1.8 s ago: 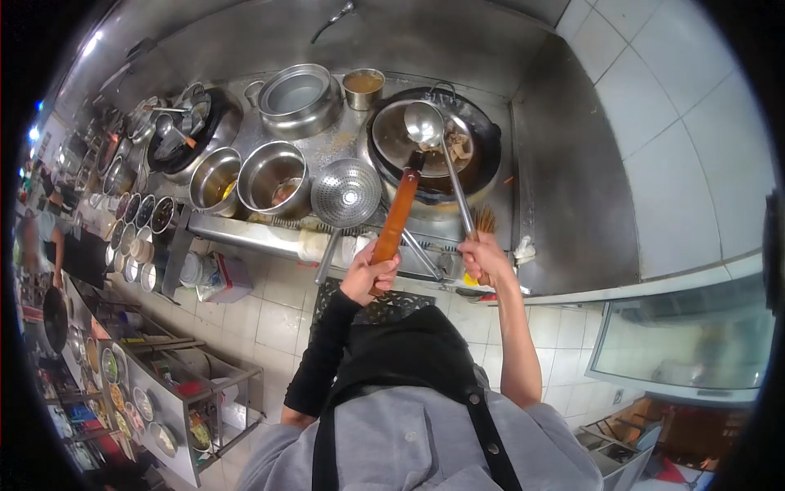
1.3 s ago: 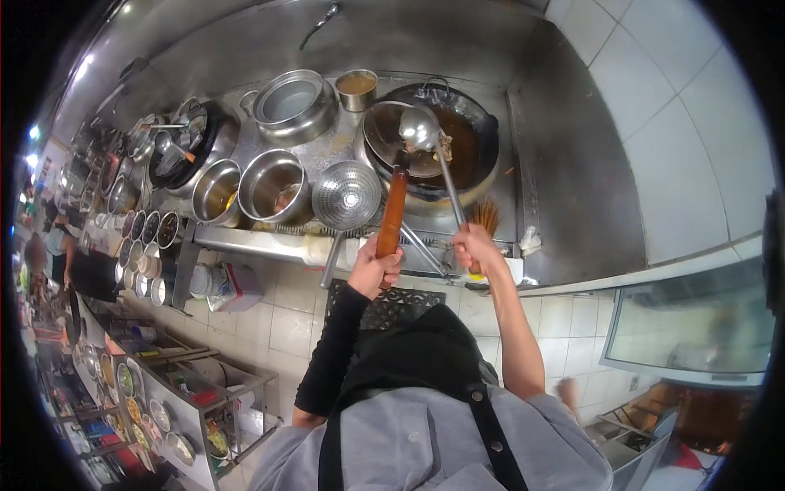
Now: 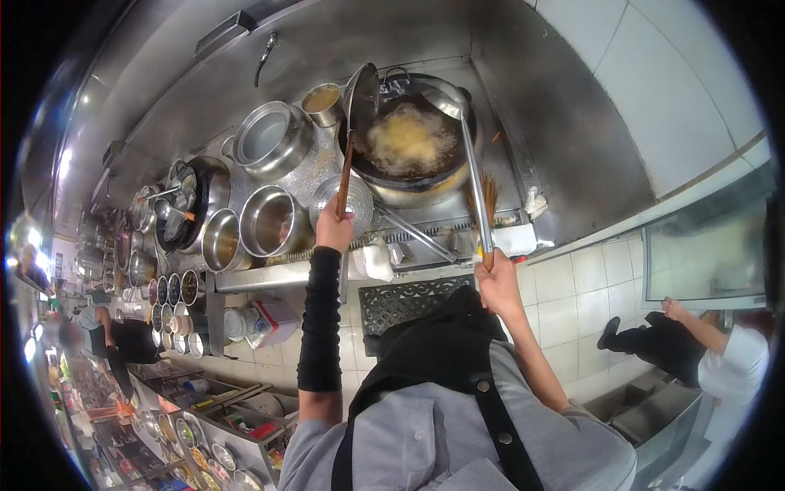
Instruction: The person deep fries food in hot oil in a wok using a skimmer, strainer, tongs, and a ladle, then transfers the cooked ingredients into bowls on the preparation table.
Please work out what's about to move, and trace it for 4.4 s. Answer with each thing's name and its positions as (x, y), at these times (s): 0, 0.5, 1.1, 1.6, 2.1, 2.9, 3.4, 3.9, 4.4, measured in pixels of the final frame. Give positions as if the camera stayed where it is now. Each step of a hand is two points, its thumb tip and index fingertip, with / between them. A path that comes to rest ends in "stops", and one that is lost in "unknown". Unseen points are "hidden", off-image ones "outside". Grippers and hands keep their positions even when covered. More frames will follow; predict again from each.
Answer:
mesh skimmer with wooden handle: (355, 126) (372, 151) (388, 161) (387, 155) (382, 155) (377, 146) (367, 153) (361, 157) (368, 160)
long steel ladle: (472, 166) (471, 168) (471, 171) (471, 165) (469, 149) (440, 145) (423, 140) (420, 155) (427, 159)
fried meat pieces: (408, 139) (408, 139) (405, 133) (404, 132) (397, 131) (387, 119) (379, 126) (378, 135) (391, 137)
left hand: (345, 219)/(342, 189) (350, 239)/(352, 217) (370, 237)/(374, 221) (379, 230)/(380, 216) (379, 231)/(379, 216) (380, 253)/(379, 230) (375, 270)/(371, 242) (376, 269)/(370, 242) (379, 254)/(375, 232)
right hand: (479, 264)/(484, 266) (480, 264)/(483, 266) (484, 256)/(488, 259) (482, 251)/(487, 256) (483, 212)/(489, 220) (454, 208)/(461, 219) (442, 199)/(450, 211) (442, 216)/(451, 227) (443, 218)/(449, 228)

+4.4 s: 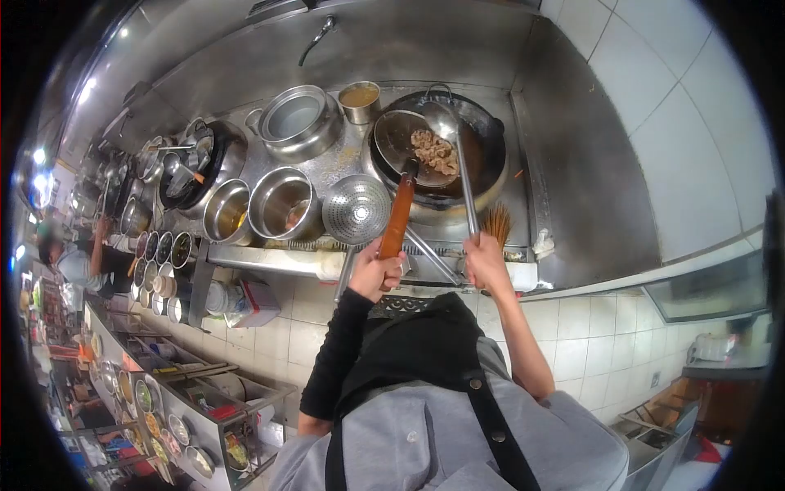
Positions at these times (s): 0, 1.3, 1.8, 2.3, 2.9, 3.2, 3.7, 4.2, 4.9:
mesh skimmer with wooden handle: (410, 167) (418, 171) (421, 173) (425, 171) (422, 169) (426, 173) (427, 173) (424, 174) (410, 182)
long steel ladle: (465, 180) (491, 189) (506, 198) (503, 201) (499, 197) (514, 195) (532, 198) (567, 194) (493, 188)
fried meat pieces: (434, 151) (441, 151) (434, 150) (441, 151) (445, 144) (451, 151) (454, 154) (450, 158) (431, 154)
left hand: (399, 263)/(399, 240) (399, 248)/(403, 231) (394, 247)/(399, 231) (396, 245)/(400, 229) (386, 246)/(392, 227) stops
right hand: (467, 240)/(470, 251) (488, 227)/(492, 234) (512, 246)/(517, 254) (513, 262)/(518, 269) (548, 249)/(555, 252) (579, 246)/(584, 249) (597, 233)/(598, 232) (632, 250)/(634, 243) (499, 239)/(500, 245)

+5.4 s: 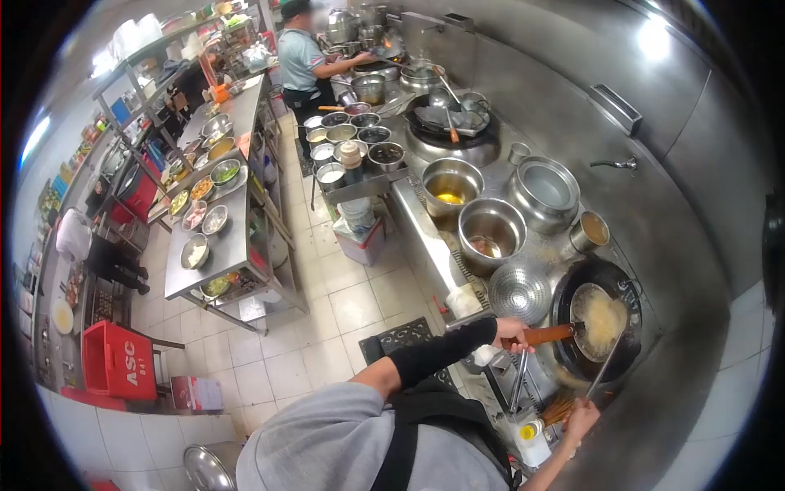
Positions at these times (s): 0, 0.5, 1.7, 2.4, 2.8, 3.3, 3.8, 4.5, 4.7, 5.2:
mesh skimmer with wooden handle: (580, 328) (575, 325) (575, 324) (576, 319) (576, 321) (587, 319) (590, 310) (584, 312) (559, 283) (493, 240)
long steel ladle: (606, 362) (611, 388) (604, 385) (619, 380) (622, 374) (629, 356) (647, 352) (608, 349) (598, 326) (483, 237)
fried meat pieces: (601, 319) (609, 319) (612, 322) (612, 319) (616, 320) (630, 315) (630, 304) (625, 307) (611, 271) (458, 176)
left hand: (525, 345)/(533, 341) (519, 323)/(520, 323) (528, 336)/(536, 334) (532, 346)/(543, 339) (536, 352)/(547, 344) (534, 370)/(548, 358) (529, 372)/(546, 355) (519, 366)/(533, 354) (487, 354)/(501, 337) (409, 315)/(421, 298)
right hand: (578, 400)/(577, 404) (577, 427)/(576, 426) (569, 434)/(573, 432) (584, 415)/(583, 417) (589, 413)/(587, 414) (599, 398)/(601, 398) (606, 398)/(609, 398) (599, 374)/(593, 366) (594, 356)/(585, 347) (505, 281)/(484, 272)

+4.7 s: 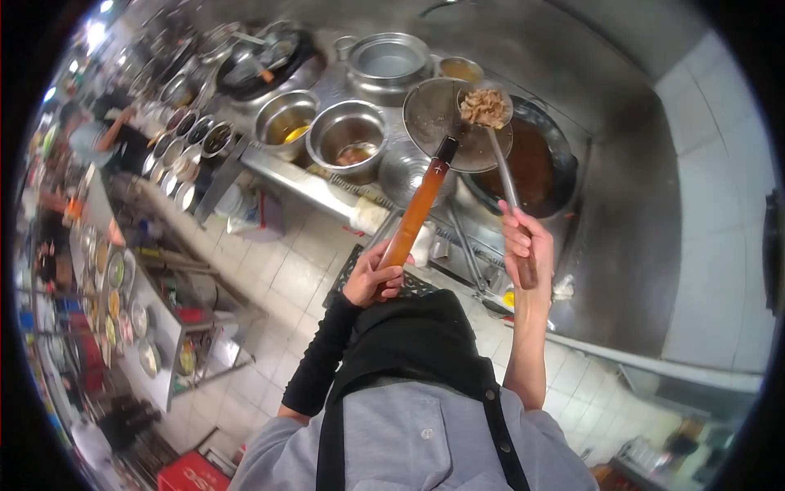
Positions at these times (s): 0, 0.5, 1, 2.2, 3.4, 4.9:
mesh skimmer with wooden handle: (446, 144) (346, 148) (351, 141) stops
long steel ladle: (504, 174) (308, 166) (149, 218) (111, 254) (90, 332) (110, 278)
fried meat pieces: (485, 108) (235, 135) (117, 215) (98, 254) (82, 335) (104, 349)
small steel bowl: (140, 319) (140, 319) (140, 319) (128, 315) (117, 378) (104, 350)
left hand: (400, 271)/(405, 243) (315, 276)/(316, 251) (260, 310)/(259, 288) (135, 320)/(137, 322) (122, 385)/(121, 386) (132, 369)/(131, 369)
right hand: (520, 210)/(503, 204) (356, 197)/(331, 200) (167, 218)/(163, 228) (117, 252)/(119, 258) (92, 335)/(97, 336) (122, 297)/(122, 295)

